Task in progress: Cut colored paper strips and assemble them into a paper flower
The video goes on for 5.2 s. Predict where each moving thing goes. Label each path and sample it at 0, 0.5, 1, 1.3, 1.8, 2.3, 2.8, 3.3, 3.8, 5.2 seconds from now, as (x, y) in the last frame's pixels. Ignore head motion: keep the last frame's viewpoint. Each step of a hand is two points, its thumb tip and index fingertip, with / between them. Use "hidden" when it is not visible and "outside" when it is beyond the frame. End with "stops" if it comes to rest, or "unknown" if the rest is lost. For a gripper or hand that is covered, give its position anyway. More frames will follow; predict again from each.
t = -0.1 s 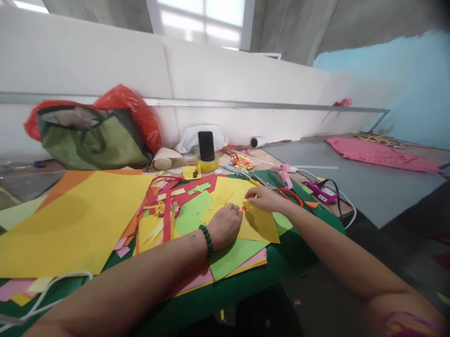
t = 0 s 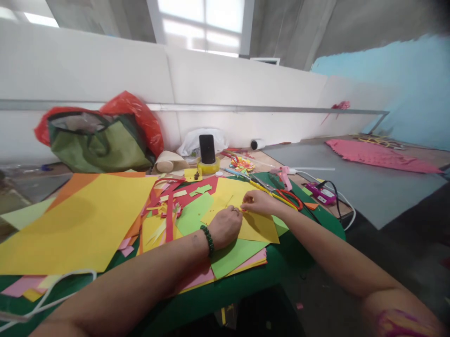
paper flower with streamers: (165, 212) (165, 212) (165, 212) (165, 212) (165, 212) (165, 212) (165, 212) (165, 212) (159, 198) (214, 209)
long red paper strip: (169, 217) (169, 217) (169, 217) (169, 217) (169, 217) (169, 217) (156, 253) (101, 272) (110, 224) (110, 224)
small yellow and red paper disc: (243, 210) (246, 195) (247, 188) (246, 190) (250, 186) (247, 192) (245, 194) (240, 199) (240, 200) (240, 207)
left hand: (239, 221)/(239, 219) (211, 184)/(211, 187) (203, 210)/(205, 194) (211, 229)/(215, 217) (181, 198)/(178, 187) (167, 223)/(162, 194) (181, 198)/(172, 204) (161, 202)/(157, 192) (172, 199)/(165, 206) (216, 207)/(219, 210)
right hand: (244, 206)/(244, 204) (245, 194)/(245, 190) (248, 188)/(249, 183) (246, 189)/(247, 184) (250, 184)/(253, 180) (245, 189)/(248, 184) (243, 192)/(246, 189) (240, 198)/(242, 195) (238, 197)/(241, 198) (281, 179)/(289, 189)

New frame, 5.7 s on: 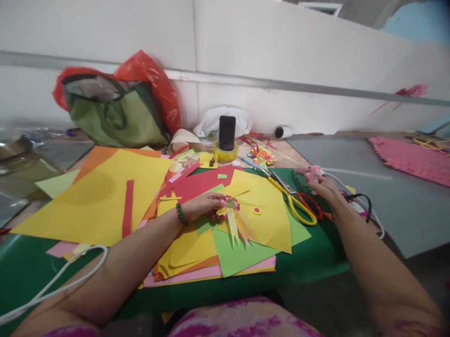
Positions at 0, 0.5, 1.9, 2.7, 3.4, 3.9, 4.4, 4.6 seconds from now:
paper flower with streamers: (229, 207) (230, 208) (225, 217) (225, 218) (225, 216) (229, 213) (228, 207) (226, 207)
pink hot glue gun: (314, 174) (336, 182) (247, 213) (248, 215) hidden hidden (310, 173) (307, 173)
left hand: (230, 205)/(235, 206) (230, 207)/(234, 207) (223, 211)/(227, 209) (222, 210)/(226, 209) (221, 211)/(226, 209) (231, 209)/(226, 208) (227, 201)/(224, 199) (226, 203)/(224, 200)
right hand: (306, 181)/(310, 185) (316, 195)/(311, 193) (241, 224)/(253, 231) (242, 224)/(263, 234) unknown

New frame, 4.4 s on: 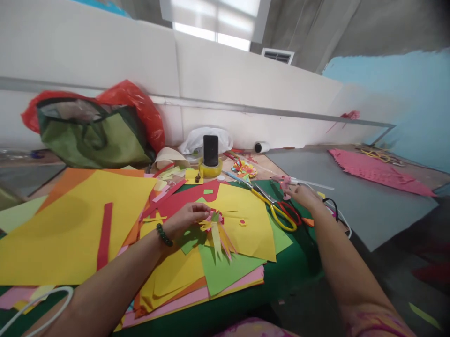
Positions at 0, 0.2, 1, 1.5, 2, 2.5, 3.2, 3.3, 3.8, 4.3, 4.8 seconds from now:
paper flower with streamers: (214, 222) (213, 223) (214, 228) (213, 227) (213, 224) (213, 211) (214, 209) stops
small yellow and red paper disc: (243, 222) (243, 222) (225, 233) hidden hidden hidden hidden hidden hidden hidden hidden
left hand: (214, 216)/(211, 215) (213, 219)/(210, 216) (214, 224)/(213, 221) (215, 224)/(213, 222) (214, 219)/(214, 216) (215, 215)/(214, 204) (215, 217)/(214, 200) stops
right hand: (281, 188)/(287, 196) (261, 203)/(263, 209) (225, 233)/(228, 233) (218, 228)/(218, 228) (213, 222)/(212, 203) (215, 215)/(213, 198) (213, 210)/(214, 197) (213, 209)/(214, 197) (214, 213)/(214, 198) (215, 212)/(214, 199) (211, 212)/(213, 198)

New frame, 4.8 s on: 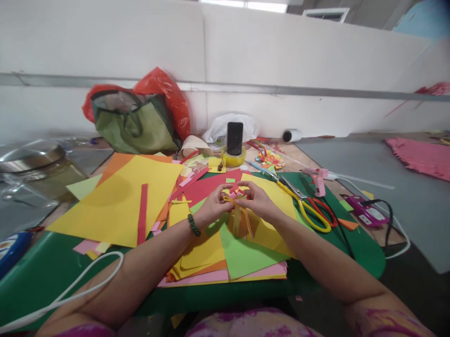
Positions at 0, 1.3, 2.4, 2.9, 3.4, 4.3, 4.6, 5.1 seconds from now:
small yellow and red paper disc: hidden hidden hidden hidden (233, 196) (230, 186) (228, 188) (233, 193)
left hand: (239, 205)/(235, 187) (240, 205)/(233, 186) (237, 204)/(231, 185) (241, 203)/(234, 187) (236, 200)/(234, 195) (238, 197)/(231, 199) (236, 194)/(230, 195) (243, 204)/(239, 196)
right hand: (234, 200)/(236, 186) (236, 204)/(234, 186) (237, 199)/(236, 186) (236, 198)/(238, 184) (235, 200)/(235, 186) (237, 196)/(237, 184) (238, 200)/(235, 184) (238, 192)/(240, 178)

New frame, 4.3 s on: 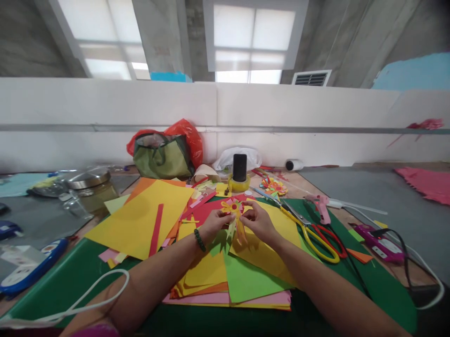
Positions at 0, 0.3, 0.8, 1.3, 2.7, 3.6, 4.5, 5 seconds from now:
paper flower with streamers: (234, 209) (233, 210) (240, 213) (241, 218) (237, 217) (239, 217) (240, 211) (241, 212)
small yellow and red paper disc: (234, 207) (233, 208) (236, 212) (241, 217) hidden hidden hidden hidden
left hand: (240, 216)/(234, 218) (238, 213)/(234, 215) (244, 222)/(242, 216) (244, 221)/(240, 217) (244, 220)/(243, 218) (244, 220)/(242, 222) (237, 214)/(234, 213) (235, 209)/(232, 209)
right hand: (240, 216)/(241, 206) (241, 220)/(239, 205) (241, 212)/(243, 200) (242, 212)/(244, 200) (240, 215)/(242, 202) (240, 217)/(239, 202) (244, 210)/(246, 198) (244, 209)/(247, 198)

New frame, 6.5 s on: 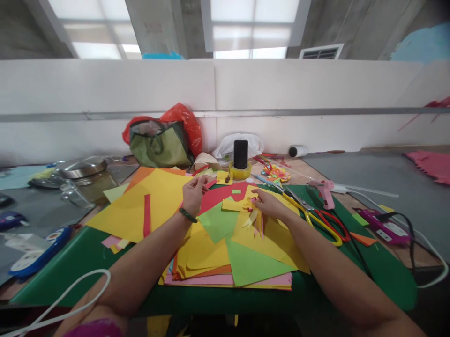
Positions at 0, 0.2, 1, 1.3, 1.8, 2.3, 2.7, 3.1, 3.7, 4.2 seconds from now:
small green paper rectangle: (236, 191) (236, 191) (236, 191) (236, 191) (236, 191) (236, 188) (236, 186) (245, 183) (248, 188) (247, 191)
left hand: (207, 172)/(207, 181) (193, 167)/(194, 179) (223, 196)/(226, 192) (238, 196)/(246, 185) (231, 182)/(231, 180) unknown
right hand: (253, 200)/(250, 192) (252, 201)/(251, 195) (276, 176)/(278, 166) (266, 181)/(261, 181) (270, 177)/(265, 176) (256, 185)/(253, 185) (256, 185)/(253, 186) (250, 187)/(249, 182) (251, 189)/(251, 192) (248, 190)/(250, 193)

